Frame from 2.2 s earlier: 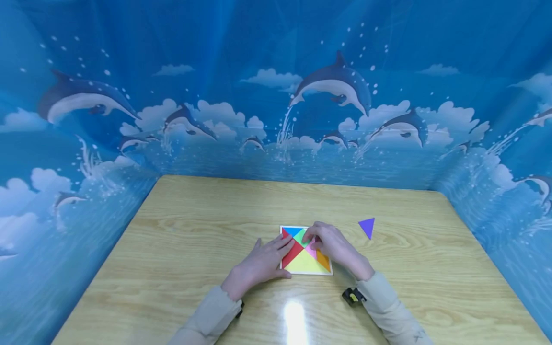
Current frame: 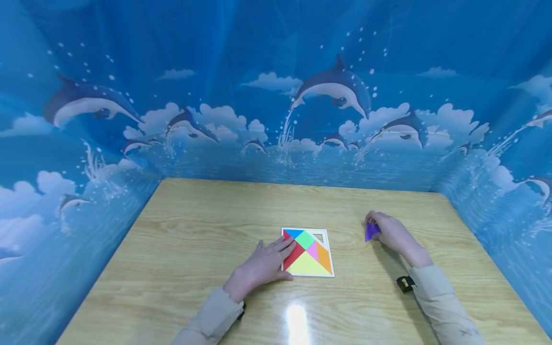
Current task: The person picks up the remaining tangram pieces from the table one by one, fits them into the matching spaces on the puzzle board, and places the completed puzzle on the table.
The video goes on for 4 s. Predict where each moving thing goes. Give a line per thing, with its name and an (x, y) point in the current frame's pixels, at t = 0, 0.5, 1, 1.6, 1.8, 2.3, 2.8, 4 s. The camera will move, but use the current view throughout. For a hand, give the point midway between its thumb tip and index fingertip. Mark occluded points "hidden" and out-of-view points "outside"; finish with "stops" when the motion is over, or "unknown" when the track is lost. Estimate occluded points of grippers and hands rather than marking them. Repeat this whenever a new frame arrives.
purple triangle tangram piece: (372, 231) (361, 221) (343, 213) (324, 223) (322, 225) (322, 227) (320, 233) (320, 237)
right hand: (369, 230) (363, 219) (343, 211) (325, 221) (322, 224) (322, 226) (321, 232) (321, 236)

